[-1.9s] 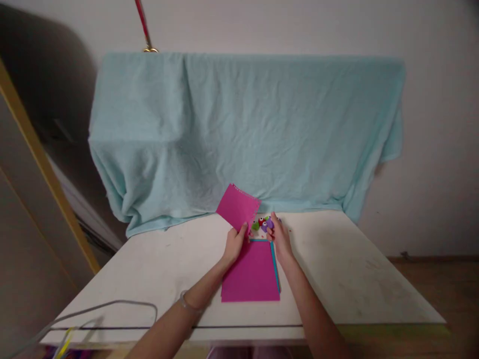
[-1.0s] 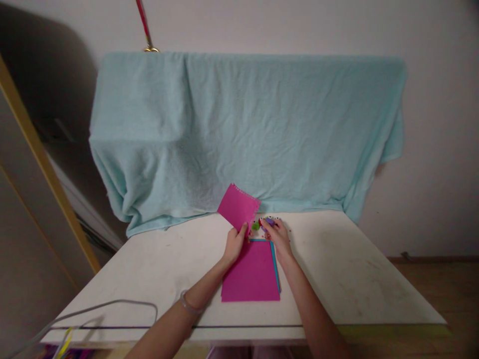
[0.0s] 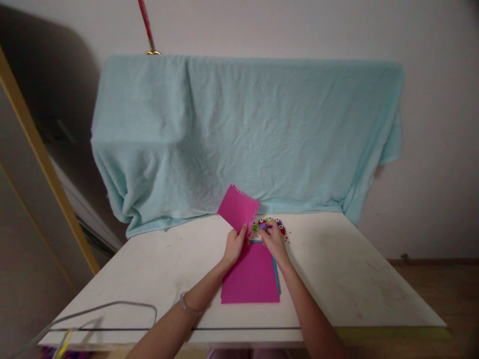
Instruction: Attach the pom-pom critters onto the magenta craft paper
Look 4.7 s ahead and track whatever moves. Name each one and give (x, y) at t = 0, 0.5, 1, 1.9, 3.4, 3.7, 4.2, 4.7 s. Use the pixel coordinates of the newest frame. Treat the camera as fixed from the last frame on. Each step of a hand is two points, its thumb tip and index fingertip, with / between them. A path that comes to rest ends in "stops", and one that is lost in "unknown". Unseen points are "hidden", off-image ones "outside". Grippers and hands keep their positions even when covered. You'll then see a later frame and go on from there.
purple pom-pom critter: hidden hidden hidden hidden (265, 231) (265, 231) (269, 228) (271, 220)
right hand: (259, 229)/(264, 226) (257, 233)/(260, 230) (258, 234)/(259, 230) (260, 234)/(258, 228) (265, 234)/(266, 226) (265, 234)/(268, 230) (263, 225)/(268, 226) (273, 215)/(271, 217)

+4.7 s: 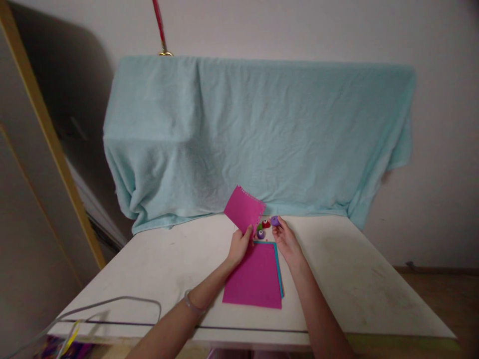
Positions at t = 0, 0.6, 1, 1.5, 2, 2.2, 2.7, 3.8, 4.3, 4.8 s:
magenta craft paper with perforated edges: (244, 209) (241, 209) (239, 208) (238, 208) (238, 209) (235, 209) (238, 209) (236, 214) stops
purple pom-pom critter: (275, 221) (269, 219) (263, 224) (258, 225) stops
left hand: (251, 226)/(256, 240) (250, 224)/(255, 239) (249, 224)/(253, 238) (250, 224)/(251, 239) (250, 224)/(250, 239) (249, 224)/(250, 240) (249, 224)/(250, 240) (250, 225)/(250, 223) (250, 225)/(252, 228) unknown
right hand: (277, 217)/(274, 219) (267, 224)/(270, 214) (262, 228)/(265, 220) (259, 229)/(260, 221) stops

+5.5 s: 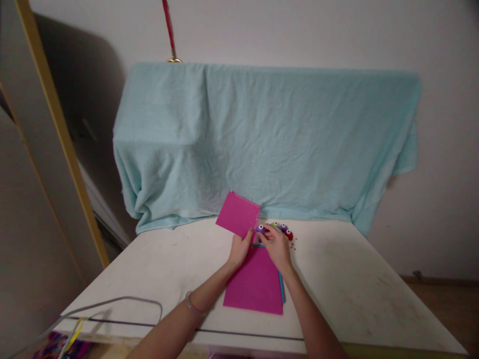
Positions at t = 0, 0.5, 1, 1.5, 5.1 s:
magenta craft paper with perforated edges: (238, 215) (239, 215) (238, 214) hidden (255, 219)

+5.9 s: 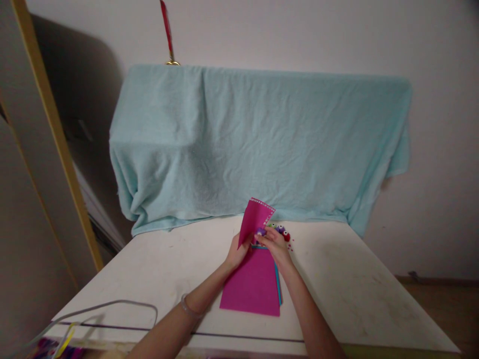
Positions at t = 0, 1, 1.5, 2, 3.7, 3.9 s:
magenta craft paper with perforated edges: (254, 220) (257, 217) (246, 213) (248, 214) hidden (253, 217)
left hand: (252, 233)/(251, 245) (252, 234)/(255, 235) stops

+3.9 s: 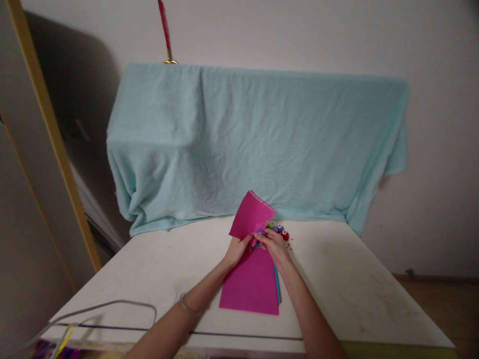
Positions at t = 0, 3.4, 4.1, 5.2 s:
purple pom-pom critter: (260, 233) (269, 231) (274, 231) (278, 234)
right hand: (256, 234)/(257, 235) (268, 225)/(268, 228) (279, 222)/(267, 231) (280, 223)/(273, 234)

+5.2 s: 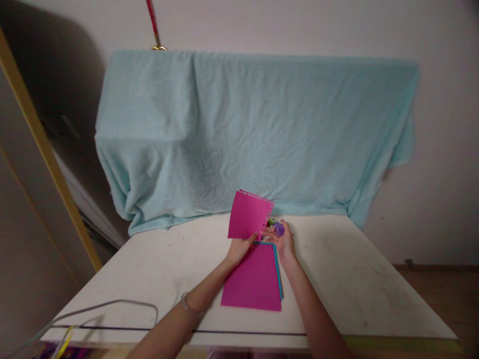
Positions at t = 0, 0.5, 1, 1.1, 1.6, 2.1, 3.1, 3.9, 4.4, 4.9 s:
purple pom-pom critter: (279, 229) (278, 229) (278, 229) (278, 229) (278, 229) (279, 227) (271, 230) (268, 232) stops
right hand: (281, 218)/(274, 230) (279, 220)/(274, 230) (280, 220)/(273, 230) (280, 221)/(273, 230) (280, 219)/(275, 228) (283, 218)/(277, 225) (272, 220)/(273, 227) (260, 229)/(264, 228) (268, 231)/(272, 233) (267, 233)/(270, 231)

